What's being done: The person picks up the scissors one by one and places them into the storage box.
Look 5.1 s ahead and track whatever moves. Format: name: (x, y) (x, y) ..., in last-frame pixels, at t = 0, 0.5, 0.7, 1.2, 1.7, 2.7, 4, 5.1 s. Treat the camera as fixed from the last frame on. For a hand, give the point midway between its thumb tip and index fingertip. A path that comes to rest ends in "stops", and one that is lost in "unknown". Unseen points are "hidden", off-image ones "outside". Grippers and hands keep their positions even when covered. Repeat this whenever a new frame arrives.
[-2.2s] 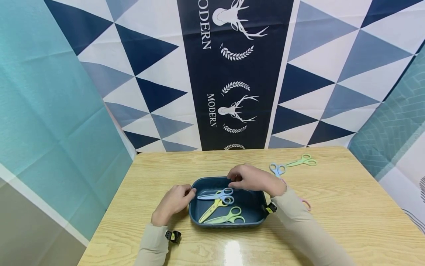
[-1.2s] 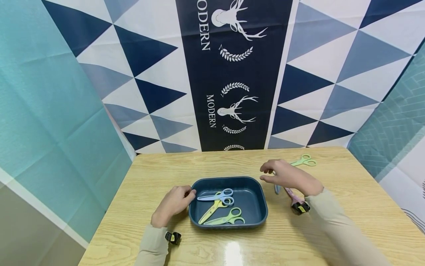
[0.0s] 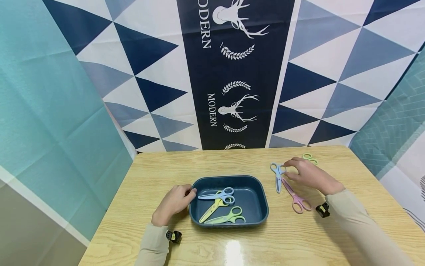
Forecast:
light green scissors: (307, 159) (307, 159) (307, 159) (307, 159) (307, 159) (300, 165) (302, 172) (300, 173)
right hand: (291, 170) (294, 167) (294, 166) (295, 162) (297, 159) (306, 164) (320, 168) (316, 170)

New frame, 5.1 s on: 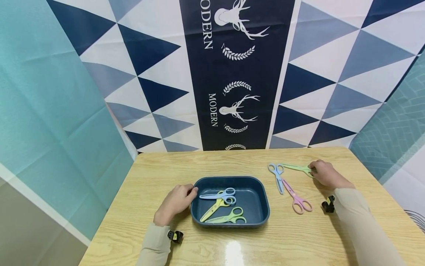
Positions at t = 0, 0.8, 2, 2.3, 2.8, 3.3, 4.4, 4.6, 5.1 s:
light green scissors: (301, 168) (302, 170) (302, 169) (301, 169) (299, 168) (297, 168) (288, 166) (287, 165) (283, 164)
right hand: (317, 171) (319, 172) (318, 172) (317, 171) (316, 171) (314, 171) (305, 170) (304, 169) (301, 168)

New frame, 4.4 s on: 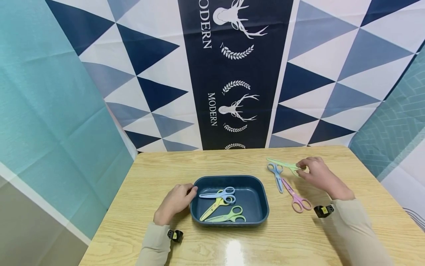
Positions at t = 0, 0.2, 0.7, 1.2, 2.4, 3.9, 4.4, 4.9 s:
light green scissors: (287, 165) (286, 165) (283, 163) (274, 165) (260, 169) (242, 166) (235, 172) (229, 179)
right hand: (304, 169) (303, 168) (300, 167) (292, 169) (276, 170) (258, 167) (250, 171) (245, 176)

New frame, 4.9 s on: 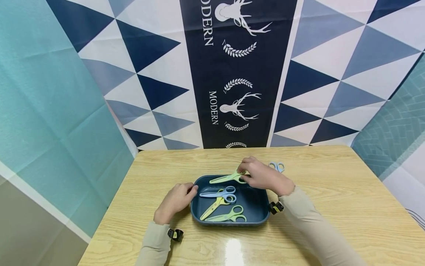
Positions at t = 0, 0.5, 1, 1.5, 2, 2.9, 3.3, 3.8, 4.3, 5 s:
light green scissors: (230, 178) (226, 180) (223, 183) (220, 188) (220, 194) (220, 203) stops
right hand: (246, 175) (243, 177) (239, 180) (235, 183) (234, 187) (232, 194) (233, 196) (232, 194) (232, 191) (231, 179)

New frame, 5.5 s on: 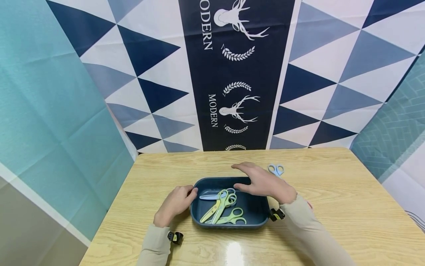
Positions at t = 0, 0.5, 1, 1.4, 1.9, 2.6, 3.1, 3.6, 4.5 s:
pink scissors: (309, 205) (309, 205) (309, 205) (309, 205) (309, 205) (294, 199) (296, 196) (296, 192) (295, 184)
right hand: (240, 175) (255, 171) (271, 177) (284, 186) (293, 193) (302, 198) (307, 198) (309, 200) (309, 188)

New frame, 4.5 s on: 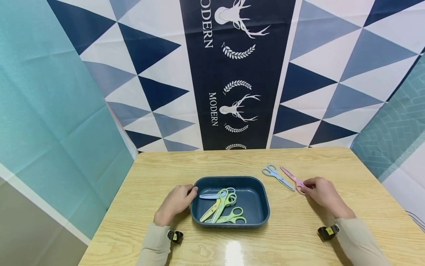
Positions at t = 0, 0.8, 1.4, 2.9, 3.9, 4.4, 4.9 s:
pink scissors: (296, 181) (292, 181) (294, 181) (296, 175) (287, 169) (286, 163) (279, 164)
right hand: (309, 187) (307, 187) (308, 188) (311, 180) (303, 173) (301, 168) (294, 166)

